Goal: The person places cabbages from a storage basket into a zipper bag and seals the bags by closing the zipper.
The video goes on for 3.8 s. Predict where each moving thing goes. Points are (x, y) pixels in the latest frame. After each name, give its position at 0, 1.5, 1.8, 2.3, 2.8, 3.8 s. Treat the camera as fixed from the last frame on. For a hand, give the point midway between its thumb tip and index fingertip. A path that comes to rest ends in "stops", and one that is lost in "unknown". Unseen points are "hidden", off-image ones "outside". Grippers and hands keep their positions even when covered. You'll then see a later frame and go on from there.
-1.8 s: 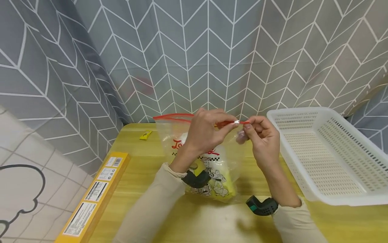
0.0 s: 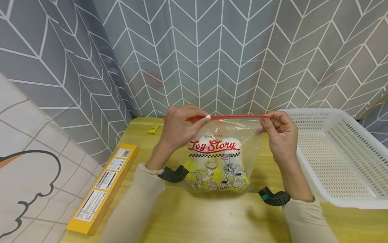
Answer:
Toy Story zipper bag with cabbages: (216, 155) (220, 155) (222, 154) (222, 154) (221, 153) (214, 186)
left hand: (207, 117) (203, 120) (194, 120) (182, 120) (177, 118) (181, 149)
right hand: (262, 118) (267, 117) (268, 116) (269, 116) (262, 120) (240, 156)

